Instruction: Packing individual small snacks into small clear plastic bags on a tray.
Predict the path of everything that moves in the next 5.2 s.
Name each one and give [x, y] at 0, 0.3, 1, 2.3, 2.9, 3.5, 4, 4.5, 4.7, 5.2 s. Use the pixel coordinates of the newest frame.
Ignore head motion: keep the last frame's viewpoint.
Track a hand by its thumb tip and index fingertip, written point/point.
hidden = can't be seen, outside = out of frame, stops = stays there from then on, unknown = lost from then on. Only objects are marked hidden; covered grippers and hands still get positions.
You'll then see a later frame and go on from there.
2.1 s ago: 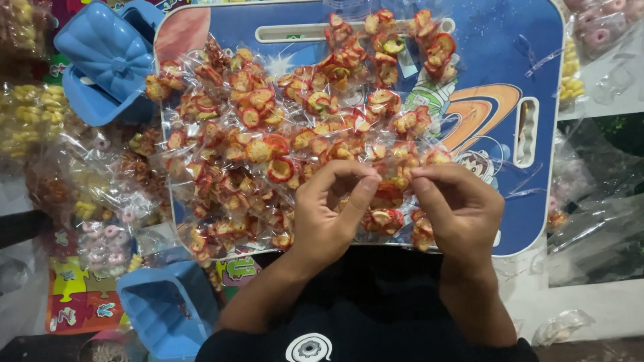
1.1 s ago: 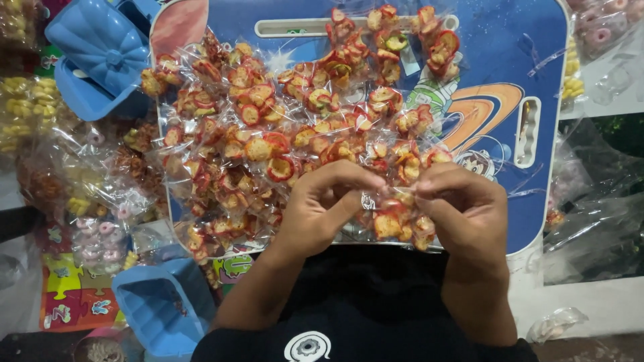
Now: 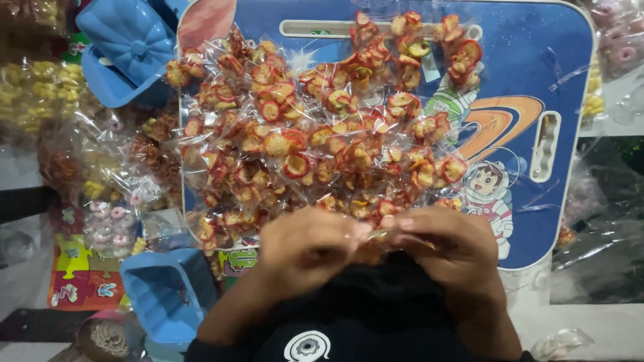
clear bag of red-rimmed crackers: [376, 241] [173, 96] [188, 69] hidden hidden hidden hidden hidden hidden hidden
clear bag of red-rimmed crackers: [464, 60] [464, 60] [464, 60] [479, 85] [415, 223] [405, 228] [408, 231] [398, 228] [397, 227] [409, 234]
left hand: [358, 250]/[350, 248] [152, 92]/[115, 68] [186, 55]/[175, 24] [142, 105]/[129, 87] [405, 231]/[398, 213] [405, 240]/[402, 225] [402, 238]/[405, 223] [396, 235]/[397, 214] [394, 237]/[398, 219] [393, 240]/[406, 226]
right hand: [394, 244]/[405, 222] [453, 203]/[465, 173] [511, 111]/[517, 75] [489, 83]/[501, 76] [418, 236]/[442, 219] [403, 223]/[409, 219] [417, 224]/[419, 223] [401, 235]/[410, 224] [395, 230]/[403, 219] [452, 217]/[450, 218]

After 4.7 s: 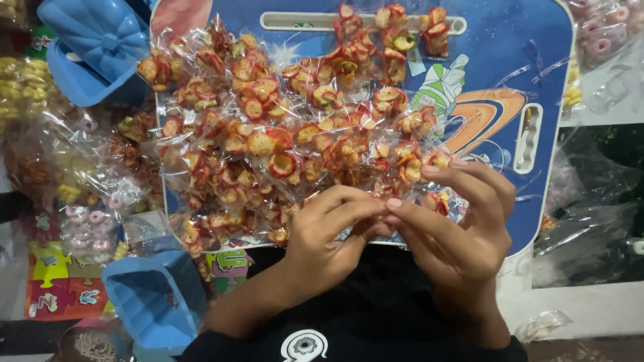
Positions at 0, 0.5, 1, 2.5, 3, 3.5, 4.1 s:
clear bag of red-rimmed crackers: [386, 213] [398, 219] [385, 217] [343, 203] [336, 202] [332, 205] [320, 197]
small clear bag of cracker pieces: hidden hidden hidden [316, 271] [316, 271] [310, 267] [393, 216]
left hand: [383, 223]/[387, 205] [382, 226]/[395, 212] [386, 229]/[387, 210] [325, 213]/[320, 201] [321, 209]/[313, 199] [318, 213]/[310, 202] [303, 202]/[289, 196]
right hand: [384, 217]/[392, 205] [439, 201]/[437, 202] [382, 221]/[394, 213] [601, 177]/[640, 163] [393, 285]/[380, 258] [326, 279]/[305, 259] [453, 213]/[397, 173]

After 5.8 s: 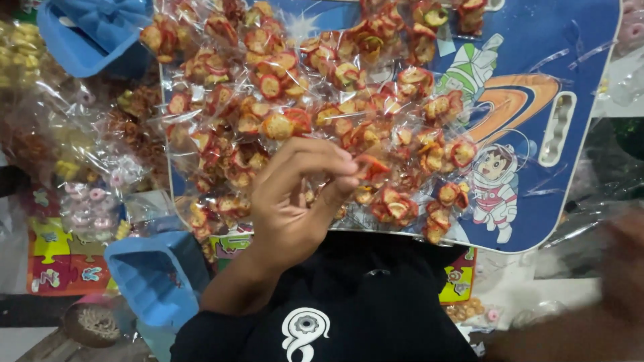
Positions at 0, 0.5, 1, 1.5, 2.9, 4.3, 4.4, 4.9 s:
clear bag of red-rimmed crackers: [370, 169] [403, 172] [422, 173] [416, 180] [407, 195] [179, 38] [170, 37] [170, 37]
clear bag of red-rimmed crackers: [470, 15] [470, 15] [470, 15] [470, 15] [470, 15] [456, 6] [456, 5] [519, 1]
left hand: [359, 184]/[352, 171] [393, 172]/[385, 156] [414, 181]/[409, 151] [395, 180]/[397, 158] [389, 210]/[395, 194] [157, 16]/outside [156, 16]/outside [145, 86]/[91, 49]

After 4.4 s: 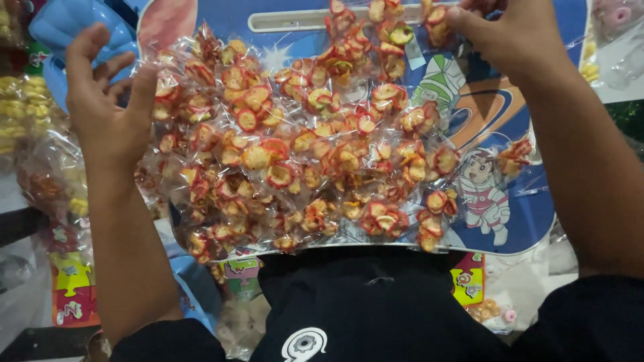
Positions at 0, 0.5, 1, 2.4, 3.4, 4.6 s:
clear bag of red-rimmed crackers: [438, 24] [493, 23] [457, 190] [405, 212] [396, 216] [402, 230]
left hand: [151, 71]/[107, 31] [134, 152]/[82, 130] [437, 216]/[429, 163] [394, 209]/[406, 193] [381, 211]/[386, 193] [392, 223]/[403, 206]
right hand: [451, 17]/[462, 11] [513, 41]/[539, 34] [466, 204]/[489, 197] [406, 198]/[415, 193] [478, 200]/[480, 204] [410, 211]/[416, 214]

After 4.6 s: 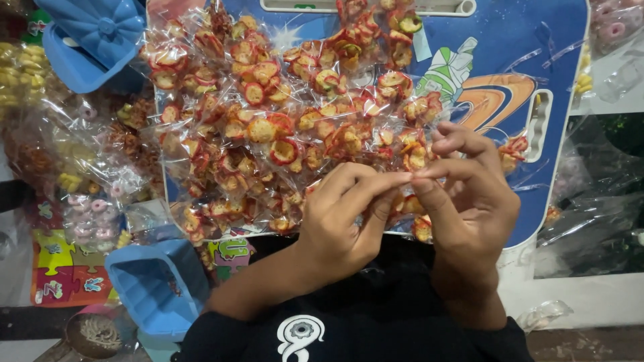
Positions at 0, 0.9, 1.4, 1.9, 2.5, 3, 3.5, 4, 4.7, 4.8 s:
clear bag of red-rimmed crackers: [406, 195] [390, 187] [410, 186] [407, 186] [402, 189] [397, 182] [392, 179] [396, 179] stops
left hand: [394, 193]/[406, 174] [365, 179]/[369, 168] [389, 182]/[386, 168] [384, 182]/[385, 171] [384, 186]/[386, 173] [376, 181]/[380, 158] [370, 177]/[372, 150] [375, 178]/[371, 142] [380, 181]/[375, 147] [380, 181]/[375, 149]
right hand: [412, 181]/[419, 183] [543, 152]/[546, 147] [515, 193]/[507, 176] [426, 193]/[434, 170] [425, 193]/[438, 178] [476, 177]/[469, 162] [557, 166]/[540, 181] [520, 167]/[560, 132] [557, 166]/[607, 137] [554, 157]/[611, 132]

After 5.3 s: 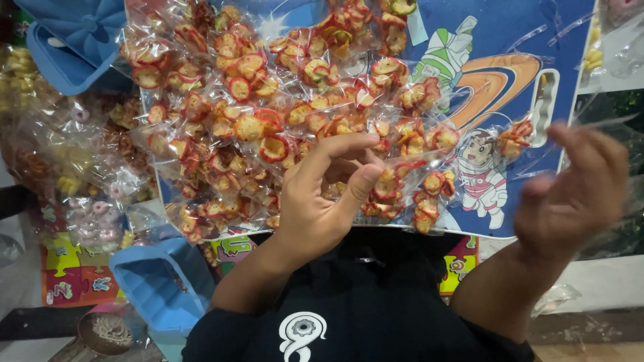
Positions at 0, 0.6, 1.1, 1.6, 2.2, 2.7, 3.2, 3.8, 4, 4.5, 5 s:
clear bag of red-rimmed crackers: [396, 176] [395, 175] [395, 180] [399, 181] [399, 185] [400, 182] [398, 179] [398, 179] [396, 192] [398, 221] [393, 201]
left hand: [378, 175]/[372, 139] [378, 174]/[374, 139] [382, 177]/[378, 145] [382, 178]/[379, 145] [387, 179]/[383, 145] [382, 174]/[382, 156] [384, 174]/[384, 162] [382, 179]/[385, 153] [379, 183]/[385, 170] [379, 221]/[377, 213] [384, 211]/[380, 197]
right hand: [539, 165]/[557, 128] [569, 127]/[642, 118] [568, 146]/[576, 158] [541, 148]/[538, 149] [414, 212]/[420, 174] [407, 193]/[453, 143] [407, 178]/[429, 167] [415, 182]/[442, 143] [421, 192]/[429, 169] [423, 223]/[428, 209] [395, 205]/[403, 192]

